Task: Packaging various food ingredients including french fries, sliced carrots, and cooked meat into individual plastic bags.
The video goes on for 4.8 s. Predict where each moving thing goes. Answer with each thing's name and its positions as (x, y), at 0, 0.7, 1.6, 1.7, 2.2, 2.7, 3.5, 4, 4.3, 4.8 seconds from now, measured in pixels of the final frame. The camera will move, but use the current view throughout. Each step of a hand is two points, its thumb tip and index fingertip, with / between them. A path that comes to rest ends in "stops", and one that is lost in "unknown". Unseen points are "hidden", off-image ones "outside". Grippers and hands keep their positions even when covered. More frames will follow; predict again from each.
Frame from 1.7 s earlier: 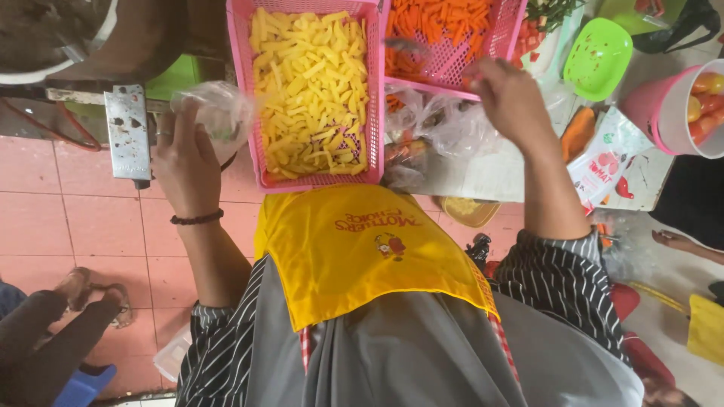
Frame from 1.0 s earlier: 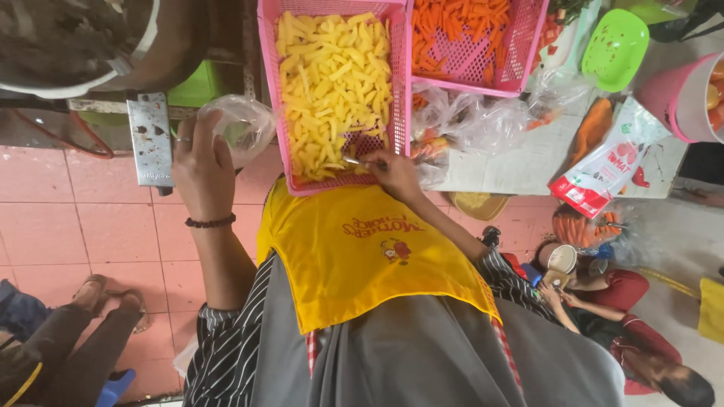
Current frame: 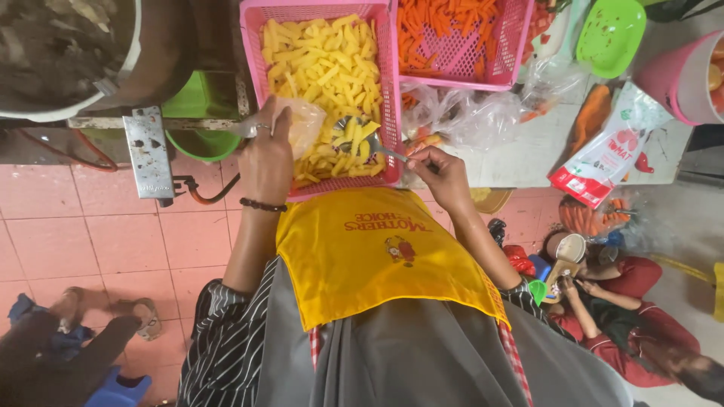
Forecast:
small clear plastic bag: (295, 124) (306, 100) (316, 90) (318, 88) (352, 84) (351, 90) (337, 94) (336, 95) (330, 100) (313, 104)
metal spoon: (368, 142) (416, 41) (406, 25) (409, 25) (437, 44) (424, 53) (409, 59) (405, 57) (373, 70) (356, 74)
spoonful of yellow potato sticks: (355, 135) (300, 103) (308, 91) (312, 88) (341, 85) (333, 91) hidden hidden (312, 101) (302, 105)
spoonful of carrot sticks: hidden hidden (394, 5) (398, 5) (422, 26) (408, 37) (391, 46) (385, 44) (350, 61) (335, 68)
left hand: (278, 130)/(284, 109) (291, 126)/(280, 80) (297, 109)/(290, 64) (300, 106)/(293, 63) (337, 97)/(331, 55) (334, 101)/(327, 64) (326, 109)/(312, 70) (324, 110)/(310, 72) (319, 114)/(305, 77) (306, 120)/(290, 83)
right hand: (411, 164)/(413, 163) (471, 78)/(468, 67) (435, 49)/(434, 53) (438, 53)/(437, 55) (462, 66)/(461, 70) (455, 77)/(453, 77) (440, 81)/(439, 81) (435, 77)/(434, 78) (401, 77)/(401, 76) (386, 82)/(387, 80)

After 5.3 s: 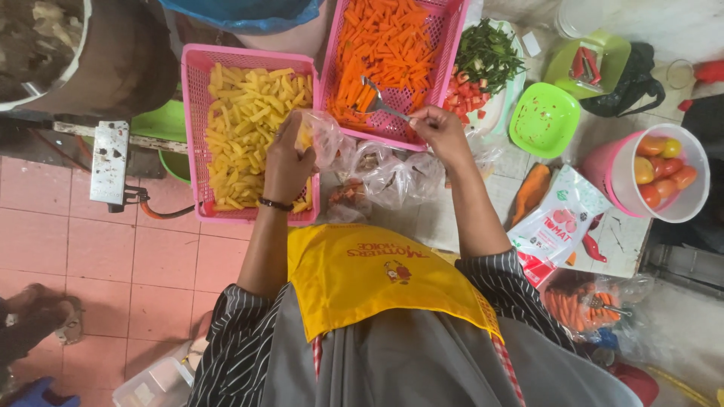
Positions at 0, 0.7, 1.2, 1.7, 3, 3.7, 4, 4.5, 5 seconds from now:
small clear plastic bag: (319, 137) (359, 116) (397, 110) (408, 117) (398, 120) (385, 126) stops
metal spoon: (378, 103) (481, 97) (498, 134) (487, 122) (526, 109) (477, 99) (479, 108) (511, 112) (486, 123)
spoonful of carrot sticks: (359, 95) (357, 119) (395, 113) (405, 122) (396, 120) (383, 125) stops
left hand: (307, 149)/(296, 113) (344, 136)/(345, 87) (376, 133)/(382, 83) (391, 135)/(400, 92) (378, 139)/(394, 93) (364, 144)/(378, 102) stops
right hand: (412, 123)/(411, 121) (513, 147)/(511, 140) (519, 150)/(518, 148) (502, 153)/(500, 151) (540, 152)/(541, 148) (494, 132)/(493, 124) (494, 135)/(494, 129) (522, 146)/(523, 139) (511, 150)/(510, 145)

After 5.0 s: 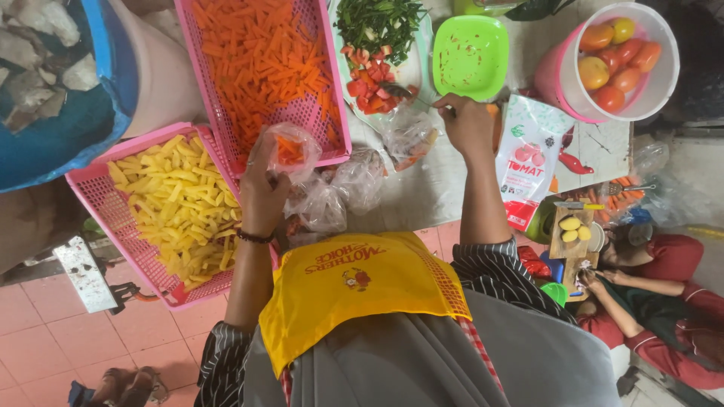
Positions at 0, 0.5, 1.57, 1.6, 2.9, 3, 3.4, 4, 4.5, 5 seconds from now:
small clear plastic bag: (291, 151) (291, 153) (294, 153) (294, 154) (296, 149) (300, 147) (308, 148) (279, 207) (165, 319) (38, 371)
metal spoon: (405, 94) (396, 75) (385, 91) (385, 91) (448, 48) (462, 38) (412, 63) (413, 83) (385, 105) (385, 105)
metal tongs: hidden hidden hidden hidden hidden hidden hidden hidden outside (22, 241)
spoonful of carrot sticks: (288, 150) (288, 150) (290, 151) (290, 152) (292, 143) (296, 143) (311, 150) (271, 206) (165, 326) (35, 375)
left hand: (280, 175)/(269, 135) (278, 176)/(268, 135) (280, 175)/(272, 138) (280, 175)/(271, 138) (279, 174)/(275, 129) (282, 174)/(276, 127) (290, 173)/(279, 125) (259, 231)/(247, 193) (173, 342)/(133, 315) (49, 389)/(2, 377)
right hand: (443, 108)/(440, 104) (430, 98)/(427, 92) (421, 102)/(416, 100) (421, 102)/(416, 101) (465, 98)/(463, 86) (477, 87)/(476, 75) (441, 100)/(437, 86) (440, 109)/(435, 99) (148, 221)/(133, 217) (17, 237)/(33, 210)

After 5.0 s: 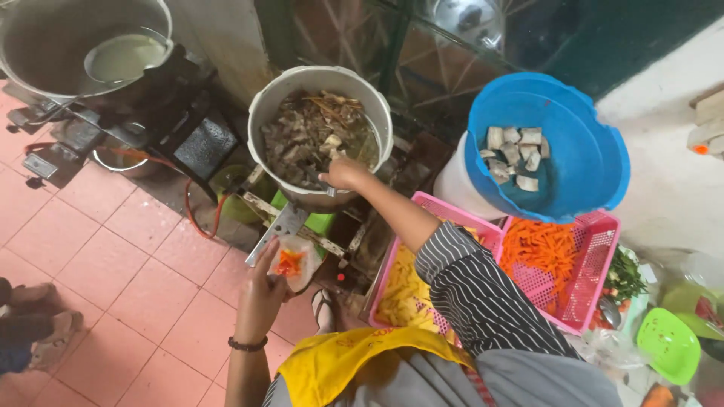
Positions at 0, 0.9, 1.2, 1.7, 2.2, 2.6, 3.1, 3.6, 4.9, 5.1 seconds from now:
small clear plastic bag: (293, 262) (250, 251) (252, 251) (271, 241) (264, 261) (260, 260) (257, 259) (263, 256) (256, 263) (249, 263)
metal tongs: (329, 185) (315, 152) (317, 157) (304, 217) (304, 205) (342, 188) (343, 173) (340, 172) (300, 148) (296, 141)
spoonful of carrot sticks: (288, 262) (247, 252) (248, 255) (266, 250) (272, 256) hidden hidden hidden hidden hidden
pale chunk of cooked meat: hidden (289, 165) (282, 168) (265, 230) (266, 262) (262, 261) (259, 260) (265, 258) (259, 264) (253, 264)
left hand: (280, 280)/(277, 245) (238, 268)/(231, 236) (241, 266)/(231, 236) (260, 255)/(252, 221) (255, 278)/(253, 240) (250, 280)/(248, 241) (247, 281)/(245, 240) (252, 275)/(251, 239) (245, 281)/(241, 244) (241, 281)/(234, 246)
right hand: (319, 180)/(336, 176) (345, 149)/(335, 140) (351, 157)/(345, 150) (347, 209)/(335, 202) (354, 212)/(339, 198) (383, 178)/(372, 174) (382, 169)/(376, 166) (375, 177)/(372, 167) (334, 156)/(330, 141) (329, 146)/(323, 136)

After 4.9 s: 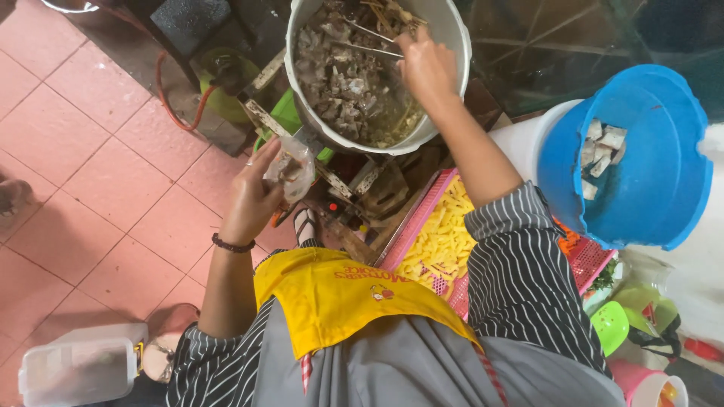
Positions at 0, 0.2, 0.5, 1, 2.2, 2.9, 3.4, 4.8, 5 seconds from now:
small clear plastic bag: (292, 168) (284, 167) (278, 169) (283, 165) (288, 174) (288, 177) (283, 181) (296, 180) (292, 179)
metal tongs: (371, 40) (367, 29) (396, 25) (403, 47) (350, 166) (438, 108) (429, 114) (436, 103) (415, 114)
pale chunk of cooked meat: (288, 170) (281, 168) (272, 170) (278, 166) hidden hidden hidden hidden hidden
brown piece of cooked meat: hidden hidden hidden hidden (297, 177) (286, 178) (279, 181) (291, 180) (287, 180)
left hand: (275, 185)/(278, 141) (271, 185)/(270, 142) (265, 188)/(264, 142) (271, 182)/(269, 139) (271, 194)/(287, 148) (267, 199)/(285, 150) (262, 206)/(274, 155) (278, 207)/(288, 154) (275, 205)/(284, 152)
right hand: (400, 65)/(402, 43) (396, 49)/(393, 33) (417, 52)/(419, 38) (432, 61)/(424, 43) (394, 164)/(380, 147) (469, 127)/(470, 113) (447, 92)/(447, 95) (436, 73)/(439, 75) (427, 96)/(428, 98)

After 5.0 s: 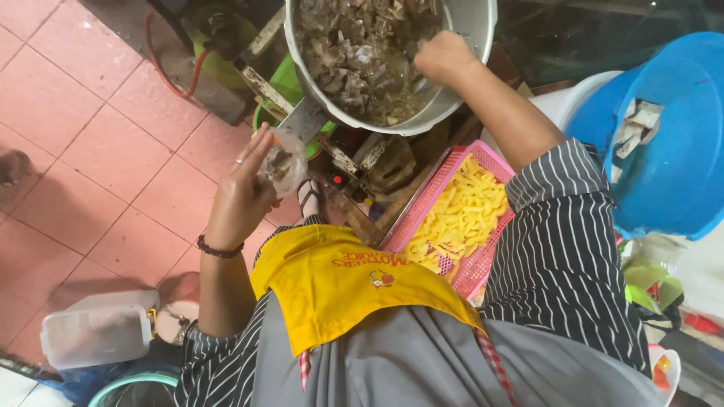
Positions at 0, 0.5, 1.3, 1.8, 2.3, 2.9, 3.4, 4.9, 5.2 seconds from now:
small clear plastic bag: (283, 162) (290, 156) (285, 157) (276, 159) (282, 157) (277, 157) (287, 145) (332, 150) (333, 151)
metal tongs: (420, 81) (409, 83) (440, 60) (432, 80) (428, 53) (441, 49) (368, 108) (699, 169) (519, 87)
brown piece of cooked meat: (277, 163) (286, 157) (279, 158) (269, 158) (278, 158) (273, 158) (283, 147) (329, 150) (329, 151)
small piece of cooked meat: hidden hidden hidden hidden hidden (395, 58) (308, 125) (330, 148) (331, 149)
left hand: (266, 189)/(272, 132) (270, 185)/(277, 128) (264, 188)/(268, 125) (257, 189)/(259, 128) (262, 187)/(266, 127) (259, 187)/(261, 126) (270, 175)/(269, 116) (310, 173)/(322, 117) (309, 176)/(322, 119)
right hand: (433, 61)/(434, 63) (445, 83)/(429, 67) (462, 45)/(462, 40) (463, 62)/(454, 64) (464, 52)/(456, 36) (486, 40)/(479, 39) (411, 103)/(399, 87) (679, 215)/(718, 203) (549, 121)/(556, 90)

